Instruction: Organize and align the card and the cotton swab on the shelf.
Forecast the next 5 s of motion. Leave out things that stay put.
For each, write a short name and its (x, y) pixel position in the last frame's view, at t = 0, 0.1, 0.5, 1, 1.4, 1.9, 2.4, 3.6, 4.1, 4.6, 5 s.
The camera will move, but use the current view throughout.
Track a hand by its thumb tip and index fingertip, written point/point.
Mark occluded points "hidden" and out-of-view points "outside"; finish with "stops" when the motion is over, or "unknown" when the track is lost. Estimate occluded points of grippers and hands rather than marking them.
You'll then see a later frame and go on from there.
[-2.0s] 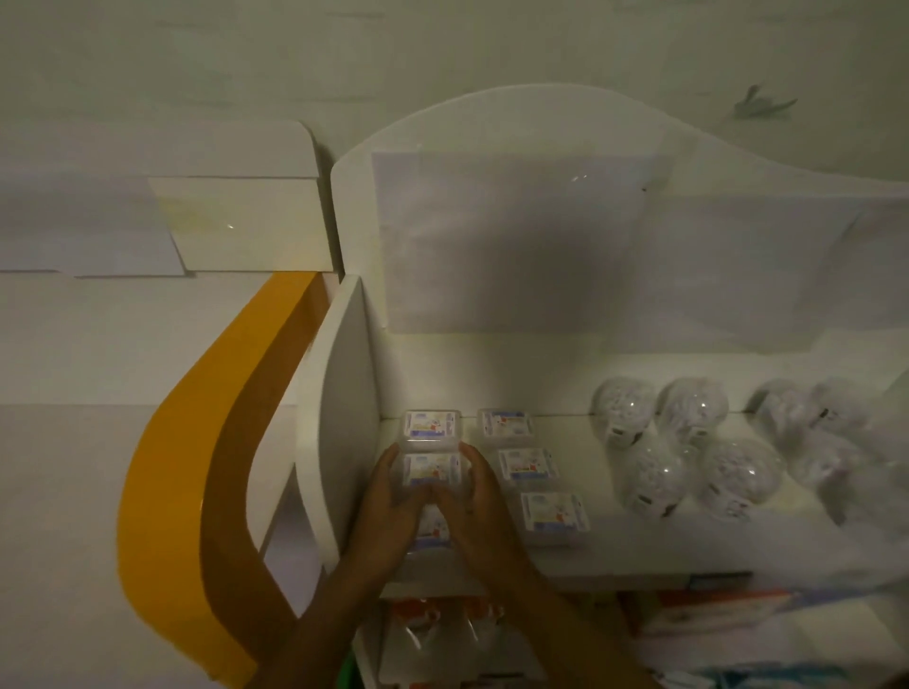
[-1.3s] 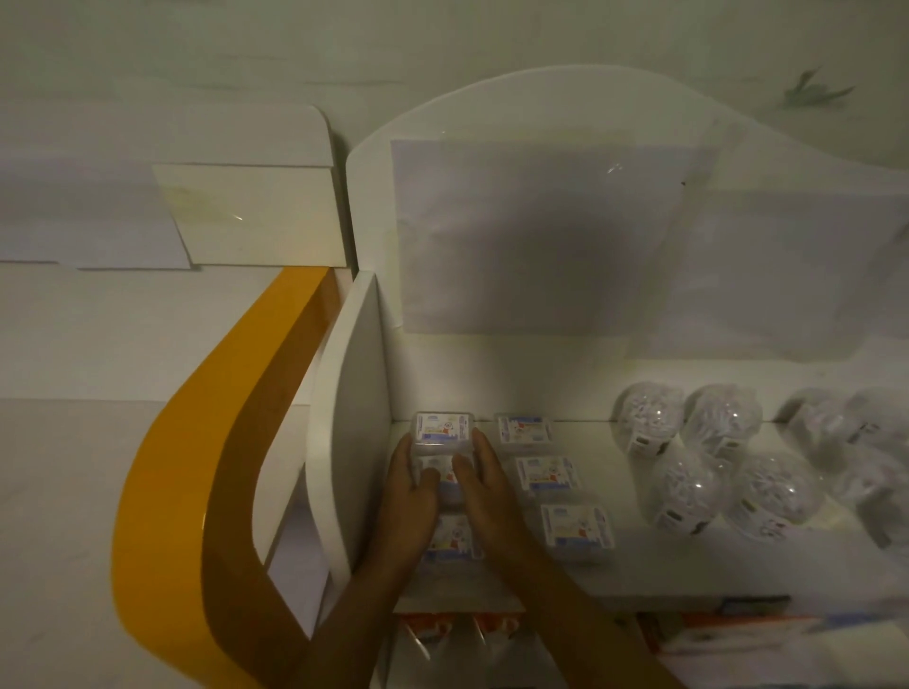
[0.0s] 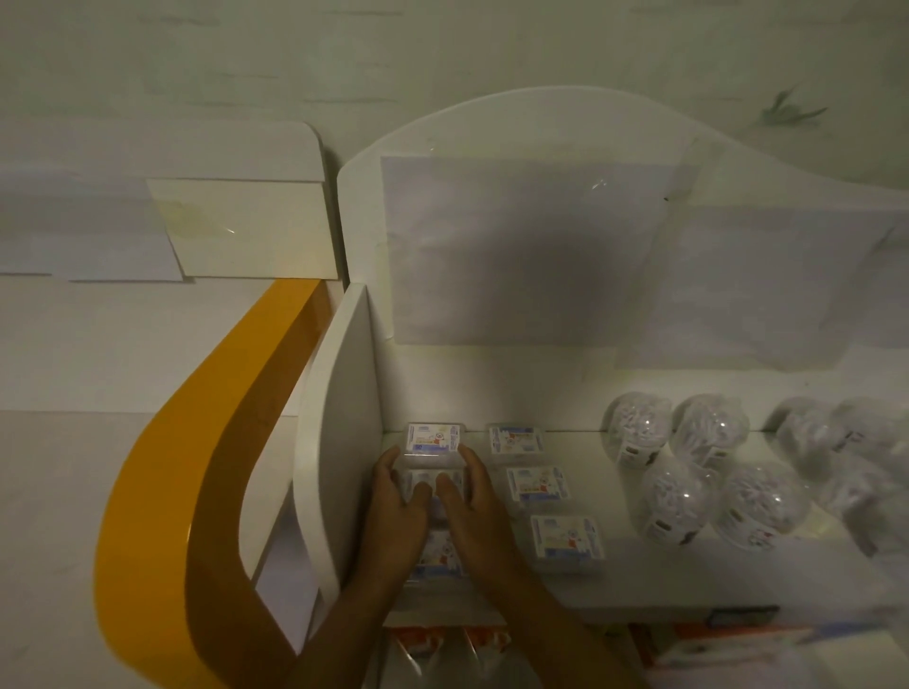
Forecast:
left hand: (426, 474)/(408, 439) (428, 473)/(411, 442) (461, 443)/(453, 407) (536, 489)/(506, 441) (531, 483)/(503, 435) (537, 473)/(503, 422) (533, 470)/(509, 425) (575, 374)/(571, 340) (702, 381)/(685, 344) (673, 423)/(646, 399) (649, 435)/(626, 406)
right hand: (441, 473)/(459, 438) (435, 474)/(455, 437) (464, 442)/(461, 415) (559, 478)/(558, 449) (545, 481)/(551, 446) (532, 457)/(539, 431) (538, 471)/(545, 441) (622, 383)/(617, 354) (759, 370)/(742, 344) (675, 419)/(673, 390) (666, 421)/(669, 400)

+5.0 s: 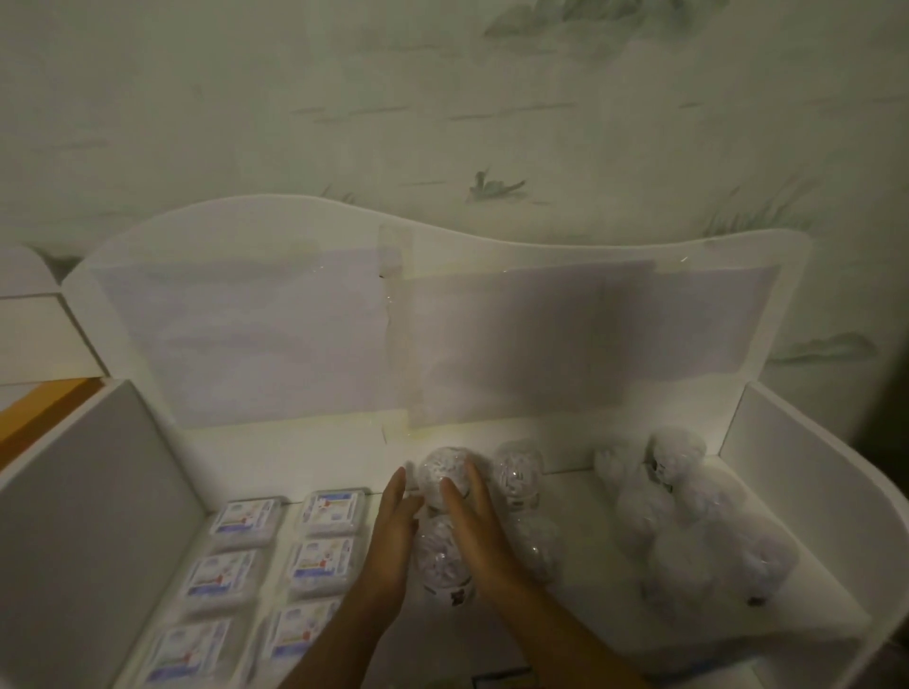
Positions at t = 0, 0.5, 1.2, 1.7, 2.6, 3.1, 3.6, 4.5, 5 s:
round cotton swab container: (445, 476) (432, 483) (432, 481) (432, 491) stops
clear cotton swab cup: (679, 567) (679, 567) (679, 567) (679, 567) (679, 567) (679, 567) (679, 567) (661, 567) (657, 566)
left hand: (423, 496)/(416, 466) (423, 515)/(425, 480) (405, 481)/(402, 456) (492, 436)/(499, 400) (511, 489)/(532, 488) (505, 428)/(505, 394) (497, 422)/(506, 386) (641, 489)/(621, 455) (641, 487)/(645, 460)
right hand: (441, 480)/(464, 454) (439, 498)/(450, 471) (426, 488)/(446, 451) (515, 427)/(510, 409) (525, 490)/(522, 469) (515, 440)/(508, 420) (561, 411)/(553, 374) (636, 453)/(639, 426) unknown

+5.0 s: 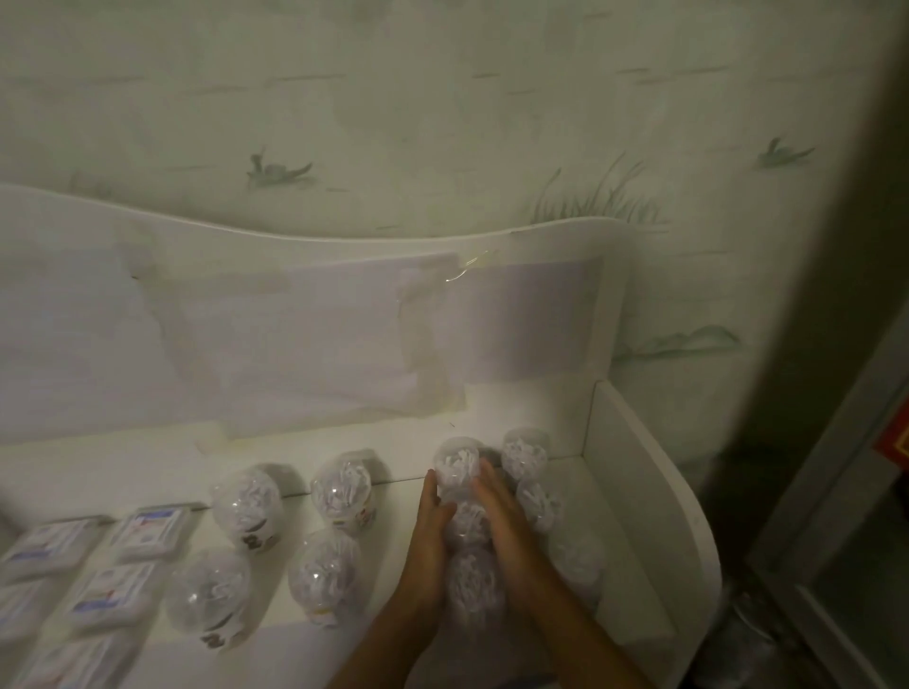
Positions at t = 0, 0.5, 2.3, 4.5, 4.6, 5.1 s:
clear cotton swab cup: (469, 521) (446, 524) stops
clear cotton swab cup: (474, 584) (450, 586) stops

